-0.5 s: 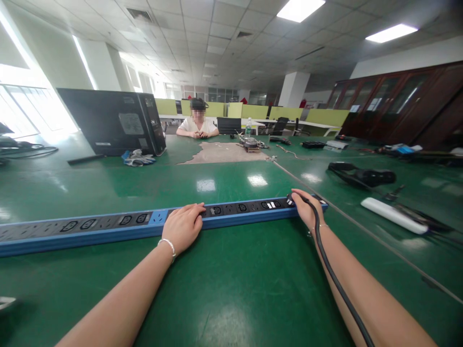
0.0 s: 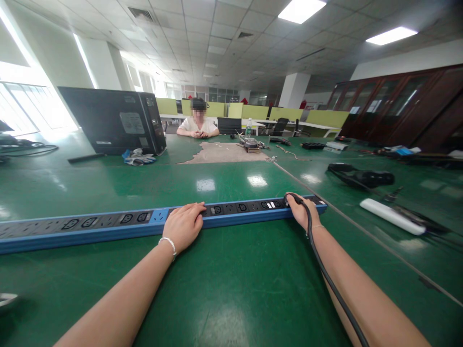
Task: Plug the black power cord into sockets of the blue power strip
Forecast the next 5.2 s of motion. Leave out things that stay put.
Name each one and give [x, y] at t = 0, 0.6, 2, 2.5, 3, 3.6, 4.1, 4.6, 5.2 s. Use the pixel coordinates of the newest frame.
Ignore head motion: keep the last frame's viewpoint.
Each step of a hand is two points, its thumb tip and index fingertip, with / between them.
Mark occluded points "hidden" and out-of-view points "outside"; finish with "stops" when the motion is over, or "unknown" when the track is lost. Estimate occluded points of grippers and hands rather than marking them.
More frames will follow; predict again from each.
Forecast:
black power cord: [320, 265] [319, 266] [296, 264] [289, 263] [285, 263] [280, 266] [282, 267] [277, 265] [281, 267]
right hand: [288, 196]/[285, 196] [287, 199]/[285, 197] [263, 197]/[259, 196] [255, 200]/[253, 196] [255, 200]/[254, 195] [254, 204]/[256, 196] [253, 203]/[254, 198] [254, 203]/[253, 198] [251, 201]/[247, 197]

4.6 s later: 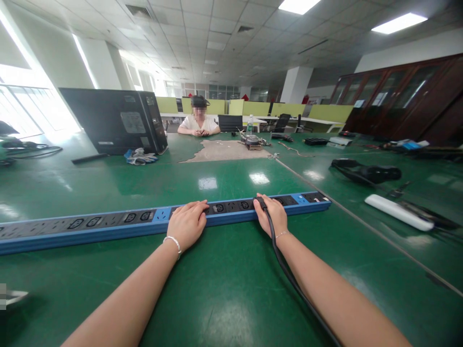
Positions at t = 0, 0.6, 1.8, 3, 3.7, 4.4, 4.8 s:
black power cord: [280, 262] [284, 264] [215, 270] [222, 270] [212, 270] stops
left hand: [203, 213]/[209, 208] [203, 212]/[207, 203] [200, 212]/[207, 198] [199, 213]/[203, 196] [196, 208]/[199, 200] [197, 209]/[201, 195] [198, 209]/[204, 196]
right hand: [256, 201]/[255, 196] [254, 198]/[249, 195] [202, 204]/[205, 200] stops

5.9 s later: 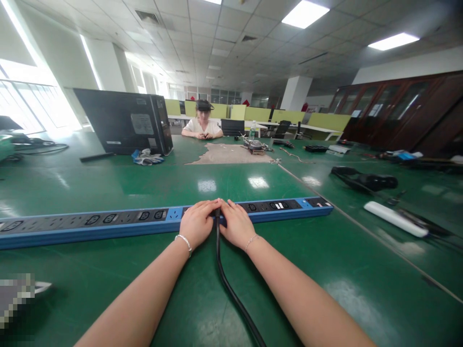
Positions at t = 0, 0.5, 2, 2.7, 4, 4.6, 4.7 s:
black power cord: [220, 268] [223, 271] [160, 274] [161, 276] [161, 280] stops
left hand: [208, 217]/[221, 204] [215, 215]/[221, 204] [178, 201]/[172, 192] [179, 210]/[174, 202] [179, 220]/[174, 208] [179, 217]/[177, 206] [179, 217]/[179, 205]

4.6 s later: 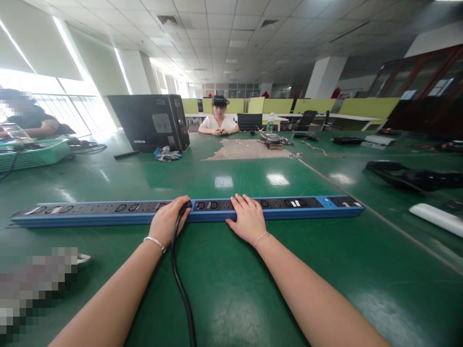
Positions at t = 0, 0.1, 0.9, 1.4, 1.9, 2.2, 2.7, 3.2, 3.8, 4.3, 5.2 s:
black power cord: [174, 268] [175, 268] [174, 267] [175, 268] [175, 267] [175, 268] [177, 265] [128, 268] [126, 271] [129, 274] [133, 279]
left hand: [190, 210]/[190, 199] [191, 210]/[191, 198] [190, 209]/[193, 197] [190, 211]/[193, 199] [190, 210]/[194, 199] [189, 208]/[192, 198] [180, 201]/[179, 191] [141, 203]/[140, 195] [147, 208]/[146, 199] unknown

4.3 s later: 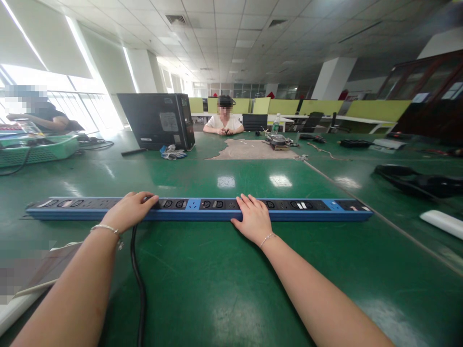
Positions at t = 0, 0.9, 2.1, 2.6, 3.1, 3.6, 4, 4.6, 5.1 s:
black power cord: [135, 268] [139, 273] [140, 270] [145, 272] [133, 260] [136, 266] [164, 266] [172, 265] [177, 265]

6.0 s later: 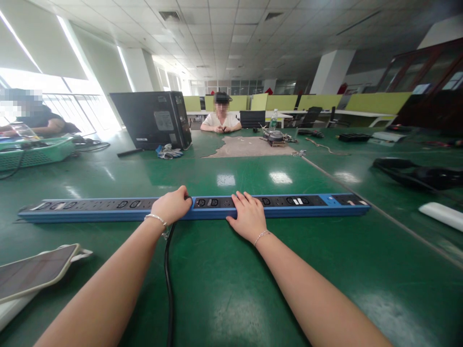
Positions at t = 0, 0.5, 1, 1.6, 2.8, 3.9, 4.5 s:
black power cord: [166, 266] [171, 266] [172, 266] [184, 264] [217, 266] [219, 265] [221, 265]
left hand: [190, 198]/[186, 199] [190, 199]/[186, 199] [190, 199]/[186, 199] [201, 193]/[201, 192] [230, 196]/[225, 194] [230, 197]/[226, 200] [220, 211]/[213, 196]
right hand: [228, 216]/[232, 196] [229, 216]/[232, 196] [228, 217]/[232, 196] [228, 216]/[232, 196] [227, 217]/[232, 196] [228, 216]/[232, 196] [225, 207]/[221, 196]

